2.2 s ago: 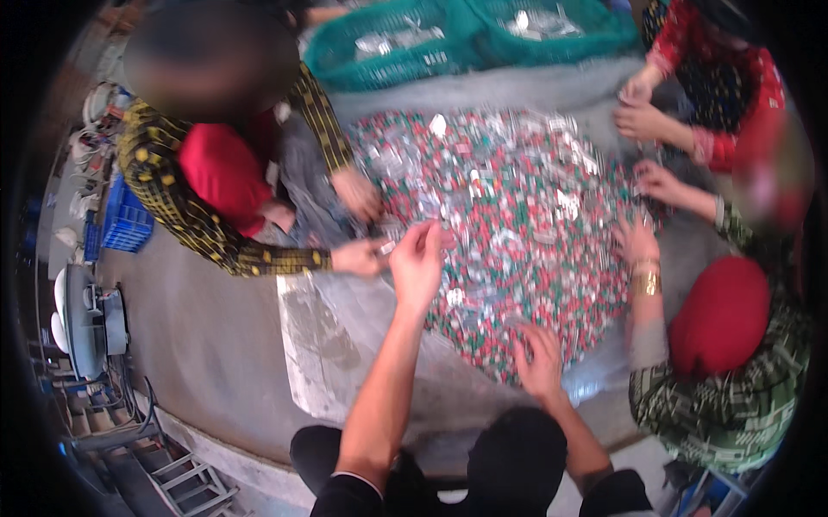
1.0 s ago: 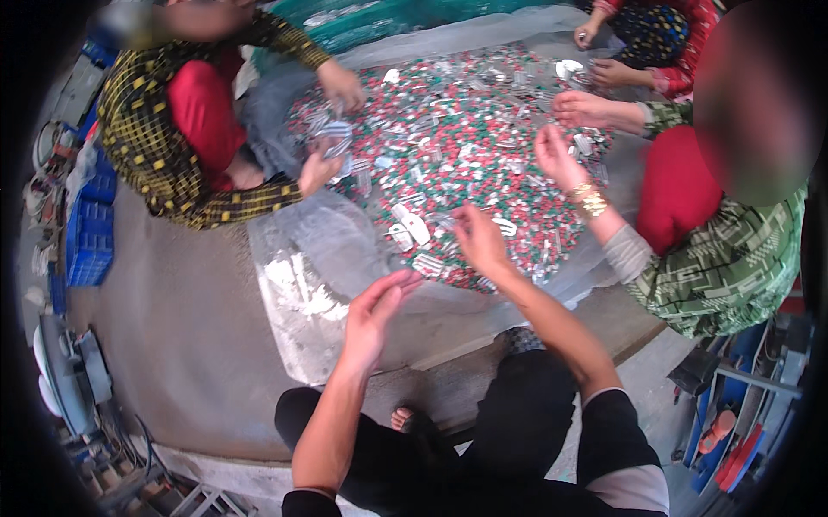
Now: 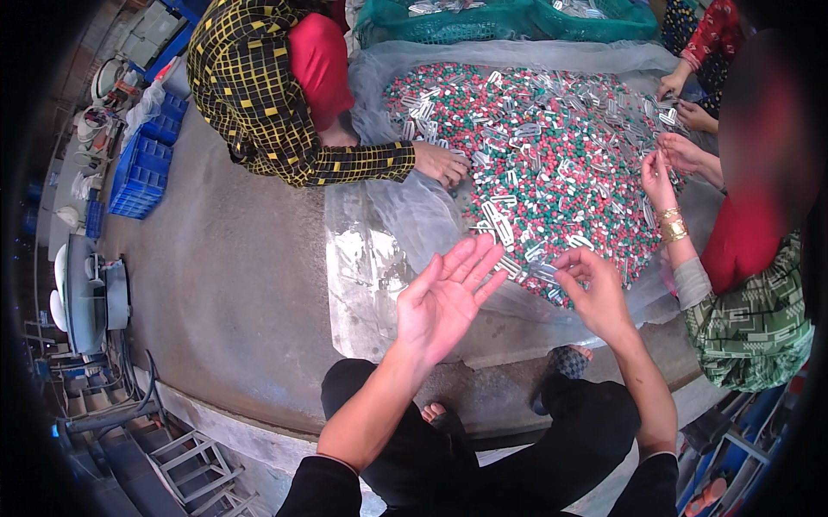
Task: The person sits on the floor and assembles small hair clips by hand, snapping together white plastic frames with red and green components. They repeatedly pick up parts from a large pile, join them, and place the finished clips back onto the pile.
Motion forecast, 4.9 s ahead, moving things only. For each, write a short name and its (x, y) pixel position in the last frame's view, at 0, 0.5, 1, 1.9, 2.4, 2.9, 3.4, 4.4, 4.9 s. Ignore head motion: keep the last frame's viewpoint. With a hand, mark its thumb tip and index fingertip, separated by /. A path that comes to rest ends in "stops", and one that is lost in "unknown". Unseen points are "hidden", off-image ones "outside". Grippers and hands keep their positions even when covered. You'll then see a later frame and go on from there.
interlocked silver slotted clips: (543, 271) (532, 283) (525, 274) (511, 297) (527, 279) (522, 288) (483, 254) outside hidden
left hand: (433, 255)/(470, 241) (399, 307)/(428, 339) (506, 297)/(502, 264) (506, 283)/(492, 303) (511, 297)/(504, 267) (520, 287)/(529, 276) (464, 215)/(498, 222) outside (463, 233)/(451, 223)
right hand: (561, 275)/(560, 265) (547, 282)/(547, 273) (545, 272)/(548, 259) (517, 309)/(511, 289) (541, 292)/(530, 304) (523, 309)/(524, 297) (544, 272)/(544, 252) (569, 273)/(587, 246) (572, 186)/(576, 167)

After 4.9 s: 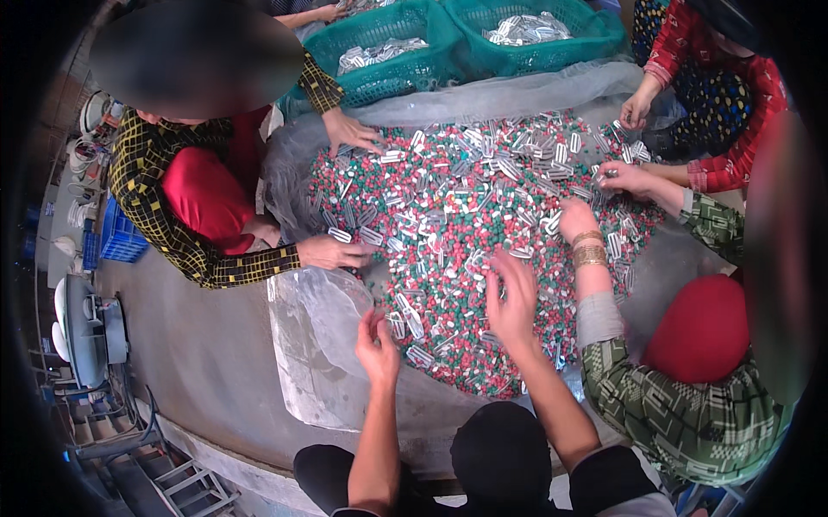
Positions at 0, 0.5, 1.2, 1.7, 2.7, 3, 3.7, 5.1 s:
interlocked silver slotted clips: hidden (466, 203) (453, 326) (426, 358) (389, 360) (370, 359) (421, 229) hidden
interlocked silver slotted clips: hidden hidden hidden hidden (404, 308) (404, 300) (492, 336) (490, 381)
left hand: (384, 321)/(374, 309) (372, 349)/(364, 329) (447, 331)/(446, 320) (429, 375)/(416, 379) (388, 363)/(399, 349) (369, 361)/(377, 346) (416, 225)/(427, 217) (464, 450)/(457, 445)
right hand: (492, 277)/(497, 255) (485, 200)/(489, 194) (478, 338)/(482, 317) (428, 366)/(430, 356) (403, 317)/(404, 303) (401, 309)/(404, 302) (501, 332)/(497, 327) (498, 368)/(499, 373)

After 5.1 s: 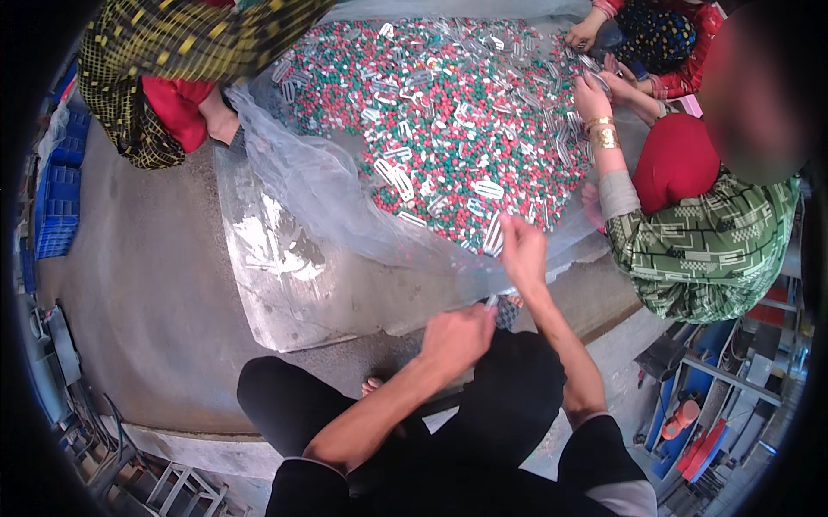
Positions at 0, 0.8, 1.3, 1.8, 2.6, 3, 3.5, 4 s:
interlocked silver slotted clips: (494, 235) (443, 214) (460, 102) hidden hidden hidden hidden hidden
interlocked silver slotted clips: hidden hidden hidden hidden (511, 131) (492, 174) (437, 267) (431, 262)
left hand: (492, 310)/(478, 314) (449, 225)/(454, 211) (462, 100)/(464, 94) (452, 140)/(442, 136) (384, 242)/(381, 230) (394, 242)/(392, 220) (428, 287)/(415, 291) (438, 275)/(426, 289)
right hand: (502, 216)/(500, 228) (517, 209)/(522, 196) (497, 228)/(511, 197) (507, 204)/(518, 183) (516, 144)/(521, 139) (511, 171)/(504, 168) (425, 290)/(420, 243) (436, 235)/(432, 238)

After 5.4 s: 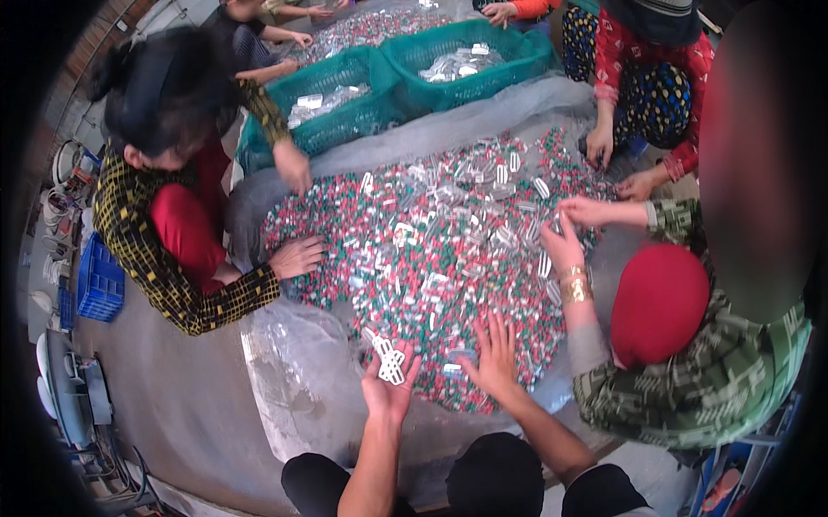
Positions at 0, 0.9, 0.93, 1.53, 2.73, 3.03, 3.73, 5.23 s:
silver slotted clip: hidden hidden hidden (471, 199) (383, 484) (386, 448) (392, 374) hidden
silver slotted clip: hidden hidden hidden (471, 199) (375, 436) (400, 423) (454, 361) hidden
left hand: (375, 354)/(390, 339) (386, 383)/(349, 376) (385, 384)/(348, 375) (375, 381)/(347, 365) (374, 485)/(372, 502) (385, 461)/(397, 464) (394, 385)/(411, 386) (398, 432)/(366, 412)
right hand: (461, 360)/(479, 322) (472, 184)/(475, 168) (473, 183)/(474, 167) (465, 201)/(476, 200) (386, 452)/(367, 434) (412, 421)/(400, 411) (455, 371)/(466, 349) (462, 331)/(473, 311)

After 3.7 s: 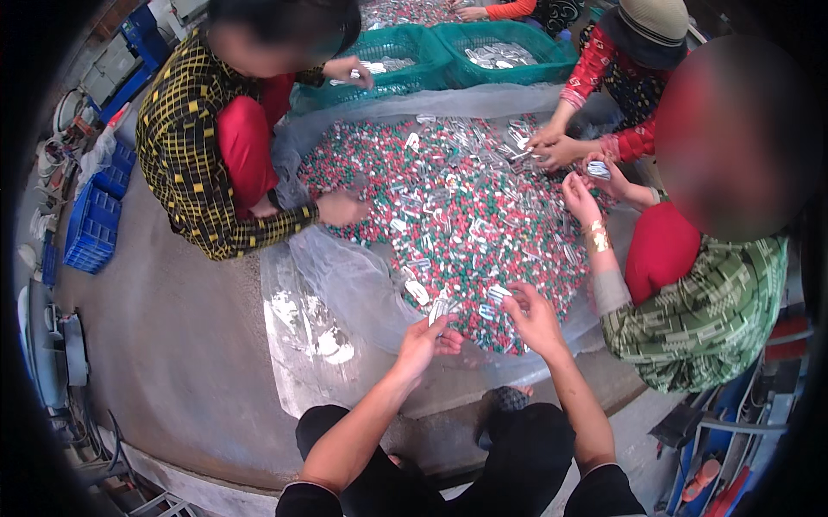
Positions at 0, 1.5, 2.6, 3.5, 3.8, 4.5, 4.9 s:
interlocked silver slotted clips: hidden hidden (452, 270) (445, 329) (448, 329) (445, 339) (445, 349)
left hand: (442, 318)/(455, 323) (421, 383)/(391, 361) (424, 384)/(393, 361) (443, 349)/(435, 351) (442, 348)/(433, 352) (433, 352)/(431, 359) (438, 366)/(438, 373)
right hand: (500, 305)/(507, 289) (498, 278)/(509, 260) (452, 273)/(461, 257) (452, 336)/(457, 326) (455, 336)/(464, 323) (450, 358)/(446, 315) (450, 366)/(442, 325)

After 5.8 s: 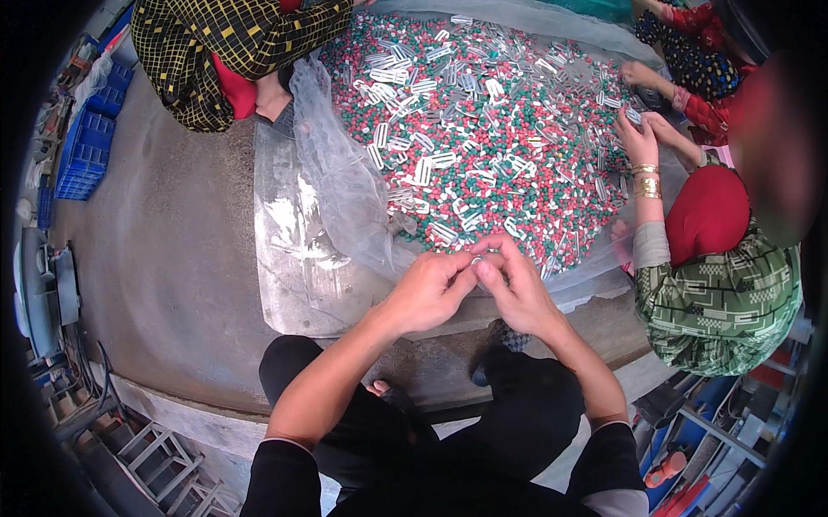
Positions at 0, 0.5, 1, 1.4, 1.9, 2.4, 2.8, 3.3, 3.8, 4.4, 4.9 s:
interlocked silver slotted clips: (477, 260) (504, 263) (504, 259) (515, 263) (501, 270) (500, 286) (507, 291) (496, 304) (510, 307) (515, 303) (482, 290)
left hand: (477, 269)/(469, 276) (510, 271)/(499, 279) (509, 266)/(500, 281) (519, 269)/(510, 285) (487, 242)/(491, 274) (488, 258)/(490, 292) (486, 268)/(493, 292) (483, 277)/(490, 297) (490, 285)/(491, 308) (500, 308)/(505, 337) (478, 305)/(477, 321)
right hand: (484, 260)/(476, 249) (517, 248)/(503, 255) (509, 249)/(503, 252) (523, 246)/(512, 254) (488, 304)/(495, 238) (477, 321)/(504, 259) (480, 322)/(504, 266) (484, 338)/(497, 276) (489, 337)/(514, 277) (502, 329)/(503, 286) (484, 309)/(482, 266)

